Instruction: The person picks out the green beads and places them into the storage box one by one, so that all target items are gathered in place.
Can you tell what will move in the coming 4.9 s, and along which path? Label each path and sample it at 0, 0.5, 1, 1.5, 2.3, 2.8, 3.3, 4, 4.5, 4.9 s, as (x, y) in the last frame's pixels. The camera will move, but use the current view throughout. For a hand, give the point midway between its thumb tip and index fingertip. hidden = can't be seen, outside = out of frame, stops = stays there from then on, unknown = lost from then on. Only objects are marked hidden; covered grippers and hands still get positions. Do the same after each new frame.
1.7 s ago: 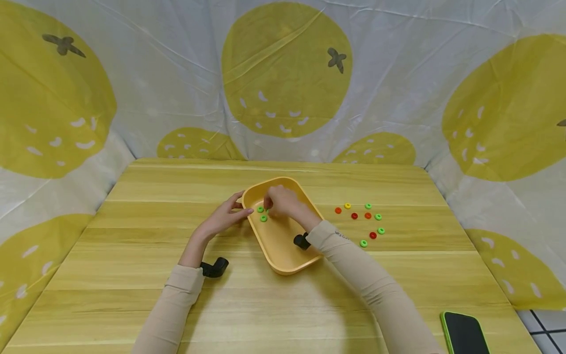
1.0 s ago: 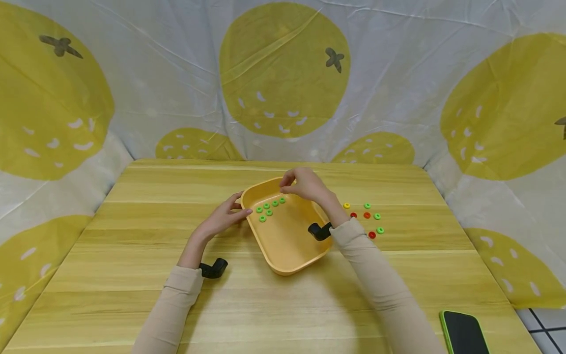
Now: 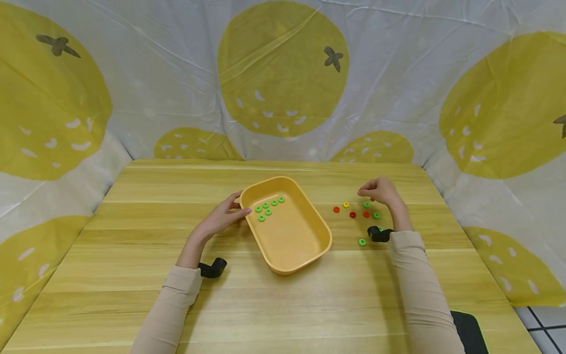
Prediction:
green ring bead: (366, 205) (365, 205) hidden hidden hidden hidden (276, 209) stops
right hand: (354, 193) (360, 205) (355, 197) (325, 180) (268, 200) (270, 209) (272, 195) (329, 184) (360, 199) (370, 213)

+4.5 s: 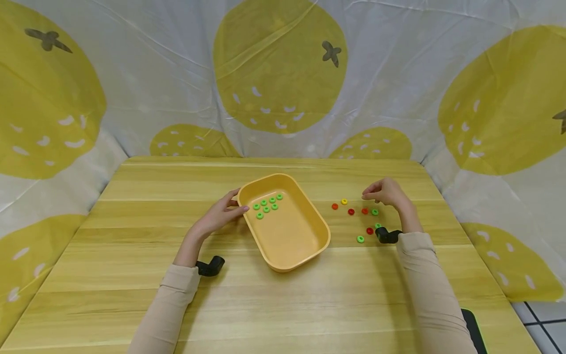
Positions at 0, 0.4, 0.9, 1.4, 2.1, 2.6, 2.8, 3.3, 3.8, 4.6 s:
green ring bead: (375, 211) (374, 210) (375, 209) hidden hidden hidden hidden hidden hidden (280, 204)
right hand: (359, 197) (368, 210) (369, 209) (352, 191) (291, 179) (272, 195) (274, 198) (276, 201) (274, 201) (285, 180)

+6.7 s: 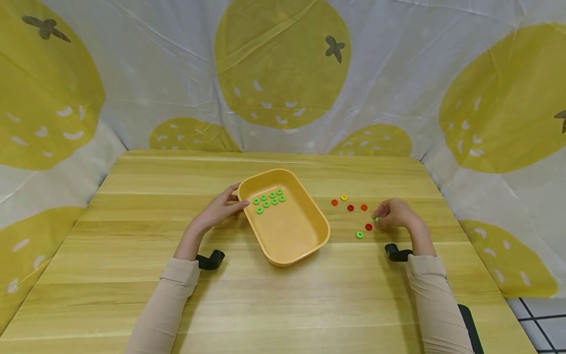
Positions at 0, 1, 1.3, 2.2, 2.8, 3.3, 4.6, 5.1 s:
green ring bead: (378, 219) (316, 173) (292, 177) (265, 210) stops
right hand: (372, 222) (309, 176) (284, 180) (264, 211) (261, 210) (262, 196) (351, 224) (352, 236)

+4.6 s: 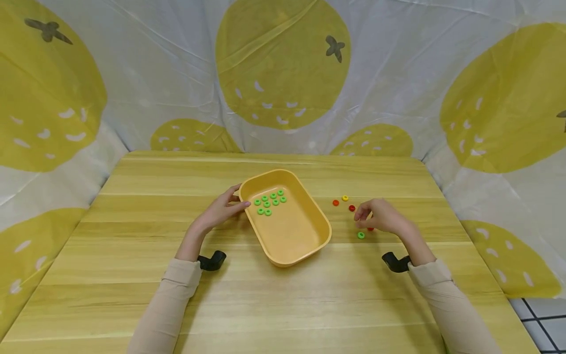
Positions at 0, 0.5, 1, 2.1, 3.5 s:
green ring bead: (361, 235) (360, 233) (359, 230) (294, 185) (259, 221)
right hand: (352, 225) (354, 236) (354, 233) (285, 190) (253, 220)

